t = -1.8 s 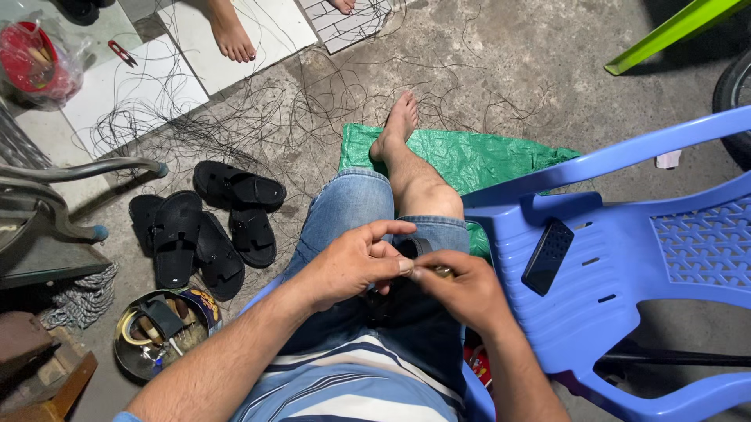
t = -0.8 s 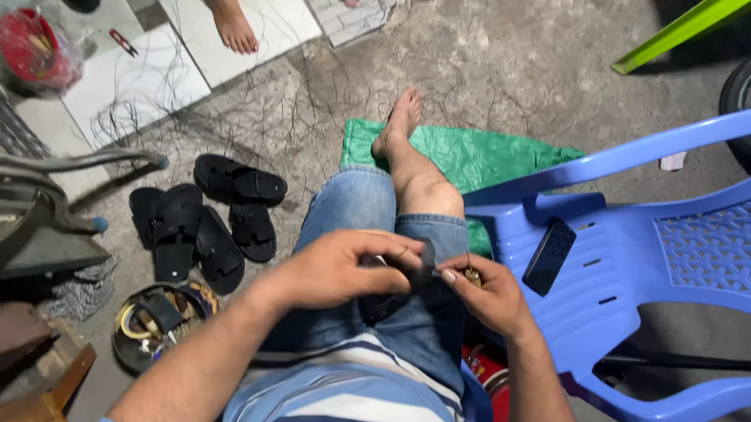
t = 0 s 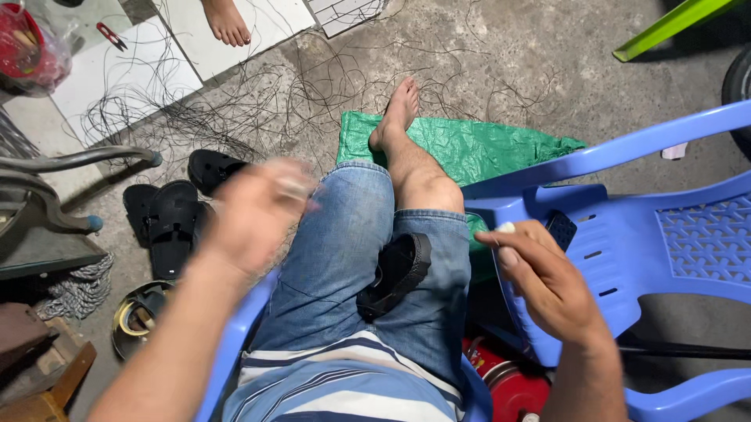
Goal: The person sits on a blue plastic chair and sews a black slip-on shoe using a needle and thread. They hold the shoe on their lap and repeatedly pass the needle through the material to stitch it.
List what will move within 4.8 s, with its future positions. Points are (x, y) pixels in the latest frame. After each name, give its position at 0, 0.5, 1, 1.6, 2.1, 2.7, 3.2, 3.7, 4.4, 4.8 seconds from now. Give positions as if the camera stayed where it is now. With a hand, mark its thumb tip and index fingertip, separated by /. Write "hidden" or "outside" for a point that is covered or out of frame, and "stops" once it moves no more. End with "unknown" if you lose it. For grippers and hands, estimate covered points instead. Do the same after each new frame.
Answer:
black slip-on sandal: (395, 275) (409, 258) (415, 251) (409, 275) (425, 261) (406, 279) (405, 261) (411, 257) (406, 274) (411, 264)
brass-handled stitching needle (awl): (498, 243) (435, 260) (442, 258) (441, 268) (443, 267) (485, 279) (476, 282) (462, 260) (452, 273) (463, 285)
black sewing thread: (343, 234) (311, 246) (325, 252) (408, 259) (320, 243) (440, 276) (438, 277) (427, 258) (408, 265) (316, 260)
left hand: (279, 167)/(294, 168) (412, 276)/(412, 256) (430, 270)/(435, 265) (394, 278)/(397, 276) (420, 258)/(430, 247) (419, 259)/(437, 248) (432, 261)/(435, 253) (421, 262)/(424, 259) (391, 289)/(402, 260) (403, 294)/(408, 250)
right hand: (508, 254)/(484, 234) (453, 273)/(434, 259) (460, 275)/(442, 264) (452, 279)/(437, 264) (451, 277)/(438, 260) (465, 296)/(458, 253) (452, 292)/(465, 293) (432, 261)/(433, 246) (433, 277)/(417, 265) (436, 283)/(435, 282)

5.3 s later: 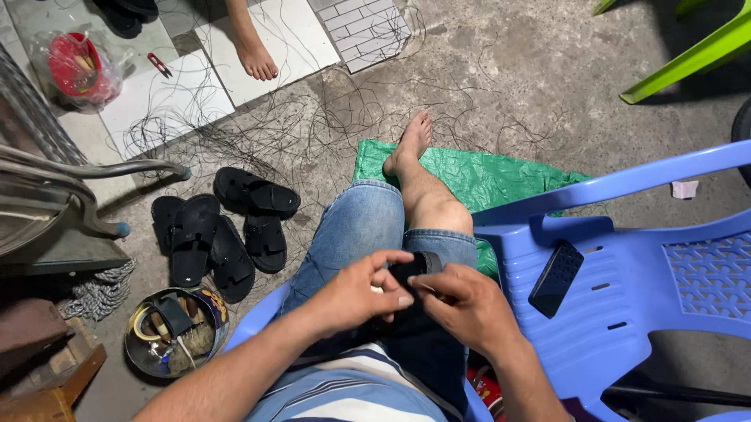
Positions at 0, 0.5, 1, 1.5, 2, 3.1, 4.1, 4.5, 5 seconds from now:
black slip-on sandal: (413, 274) (407, 290) (411, 283) (419, 281) (417, 272) (421, 278) (422, 257) (425, 258) (427, 262)
brass-handled stitching needle (awl): (437, 293) (455, 287) (472, 282) (478, 288) (467, 283) (495, 278) (446, 277) (453, 280) (453, 281)
black sewing thread: (411, 288) (416, 275) (433, 275) hidden hidden hidden (344, 242) (345, 249) (344, 240)
left hand: (409, 303)/(413, 262) (398, 274)/(408, 268) (399, 299)/(407, 306) (417, 290)/(419, 280) (414, 292)/(410, 252) (429, 306)/(429, 256) (428, 282)/(427, 276) (441, 284)/(442, 278) (420, 283)/(416, 284)
right hand: (423, 294)/(413, 283) outside (446, 281)/(443, 279) (448, 287)/(443, 288) (446, 274)/(444, 281) (465, 275)/(471, 292) (464, 300)/(442, 272) (469, 301)/(453, 274) (463, 297)/(451, 279)

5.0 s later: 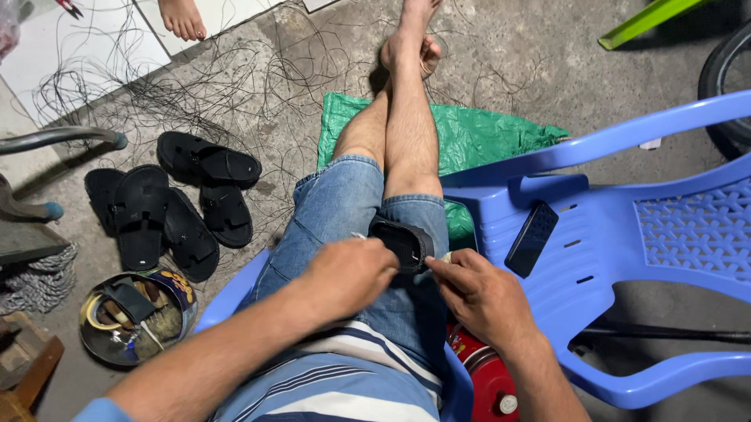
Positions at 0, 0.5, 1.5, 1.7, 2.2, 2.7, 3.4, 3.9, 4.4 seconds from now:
black slip-on sandal: (401, 245) (411, 250) (393, 248) (391, 246) (386, 249) (388, 241) (386, 243) (380, 256) (387, 245)
brass-handled stitching needle (awl): (429, 266) (429, 266) (454, 277) (406, 280) (697, 275) (451, 270) (450, 278) (423, 266) (418, 262)
black sewing thread: (307, 229) (310, 231) (303, 240) (386, 273) (386, 263) (418, 270) (422, 269) (338, 249) (297, 249)
left hand: (395, 271)/(390, 271) (403, 251)/(409, 234) (383, 281)/(395, 247) (387, 281)/(392, 247) (363, 271)/(373, 262) (362, 338)/(380, 349) (409, 292)/(422, 257) (324, 230)/(349, 213) (400, 269)/(404, 264)
right hand: (440, 283)/(428, 264) (438, 282)/(425, 262) (437, 271)/(427, 280) (397, 285)/(390, 269) (622, 258)/(619, 243) (426, 267)/(419, 263) (424, 283)/(430, 285) (441, 282)/(427, 266) (443, 277)/(415, 259)

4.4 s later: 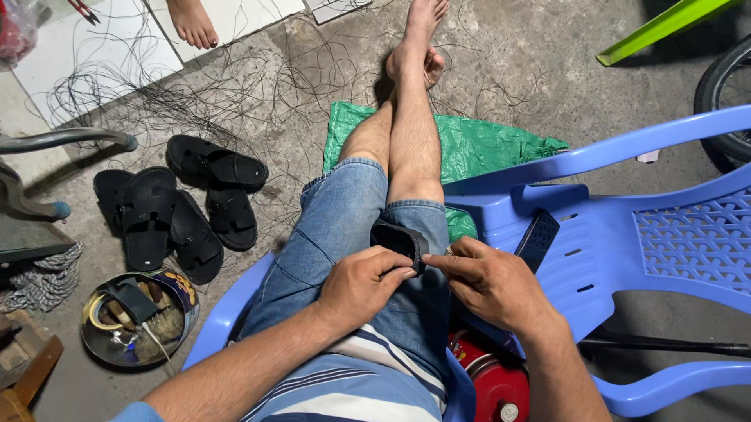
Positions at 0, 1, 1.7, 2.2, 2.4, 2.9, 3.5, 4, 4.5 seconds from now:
black slip-on sandal: (398, 244) (406, 251) (404, 254) (402, 250) (401, 245) (398, 257) stops
brass-handled stitching needle (awl): (427, 261) (436, 288) (464, 306) (453, 298) (477, 300) (457, 285) (612, 274) (458, 295) (458, 287)
black sewing thread: (310, 246) (318, 248) (440, 298) (312, 255) (313, 251) (313, 253) (398, 280) (401, 287) (428, 302)
left hand: (409, 268)/(413, 263) (423, 293)/(430, 292) (413, 280)/(433, 265) (424, 295)/(426, 286) (422, 291)/(427, 282) (389, 298)/(397, 262) (384, 276)/(391, 271) (370, 294)/(376, 285) (385, 399)/(404, 404)
right hand: (451, 276)/(425, 259) (440, 307)/(430, 283) (461, 321)/(455, 279) (431, 300)/(432, 302) (447, 305)/(450, 297) (438, 286)/(430, 290) (652, 272)/(632, 256) (433, 303)/(435, 259) (432, 287)/(431, 286)

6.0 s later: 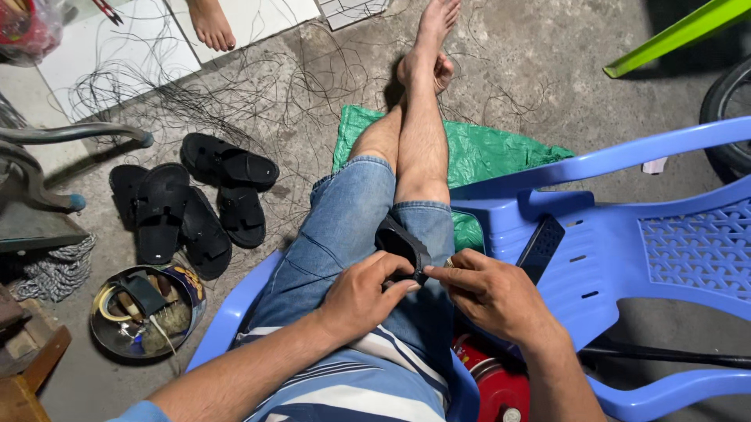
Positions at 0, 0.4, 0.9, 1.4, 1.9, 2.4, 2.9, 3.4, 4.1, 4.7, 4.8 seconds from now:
black slip-on sandal: (401, 249) (407, 246) (410, 246) (416, 248) (411, 248) (408, 248) (403, 251) (405, 252) (411, 249) (411, 231) (413, 230)
brass-handled stitching needle (awl): (429, 274) (437, 274) (440, 274) (443, 276) (505, 297) (470, 278) (461, 276) (453, 274) (471, 270) (461, 259) (465, 258)
black sewing thread: (315, 249) (325, 246) (322, 248) (321, 241) (452, 275) (324, 243) (400, 270) (424, 272) (437, 271) (391, 248) (383, 243)
left hand: (414, 283)/(414, 269) (424, 280)/(426, 276) (423, 285)/(421, 279) (421, 269)/(426, 261) (426, 270)/(447, 259) (402, 289)/(420, 246) (386, 259)/(396, 253) (391, 292)/(393, 295) (409, 276)/(415, 246) (422, 271)/(424, 231) (423, 275)/(422, 229)
right hand: (450, 286)/(430, 273) (459, 290)/(437, 276) (451, 287)/(439, 269) (448, 292)/(439, 269) (509, 309)/(478, 277) (457, 276)/(444, 278) (576, 264)/(572, 248) (431, 277)/(430, 274) (445, 271)/(443, 275) (441, 255)/(442, 262) (439, 257)/(443, 265)

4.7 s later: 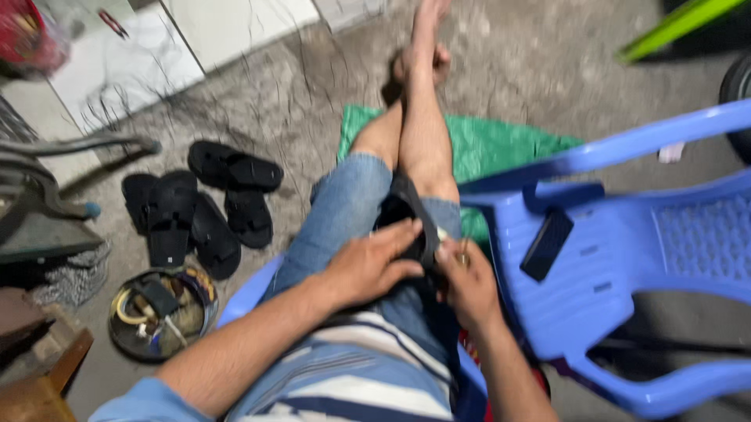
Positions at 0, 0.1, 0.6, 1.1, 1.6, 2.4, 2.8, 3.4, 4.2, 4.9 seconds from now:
brass-handled stitching needle (awl): (461, 256) (465, 254) (514, 224) (432, 255) (440, 261) (434, 260) (505, 292) (462, 264) (589, 243) (466, 267)
black sewing thread: (389, 246) (380, 242) (332, 220) (317, 239) (329, 233) (323, 223) (459, 266) (321, 231) (397, 255) (430, 263)
left hand: (420, 268)/(422, 228) (420, 273)/(418, 226) (215, 153)/(209, 150) (417, 261)/(419, 250) (432, 264)/(430, 262) (414, 252)/(418, 238) (428, 260)/(448, 247) (394, 281)/(410, 232) (370, 263)/(378, 255) (409, 280)/(410, 240)
right hand: (440, 252)/(442, 259) (438, 254)/(443, 262) (516, 235)/(503, 214) (453, 270)/(434, 254) (460, 282)/(444, 263) (443, 280)/(436, 258) (503, 306)/(485, 265) (450, 259)/(437, 261) (572, 250)/(574, 219) (445, 267)/(437, 264)

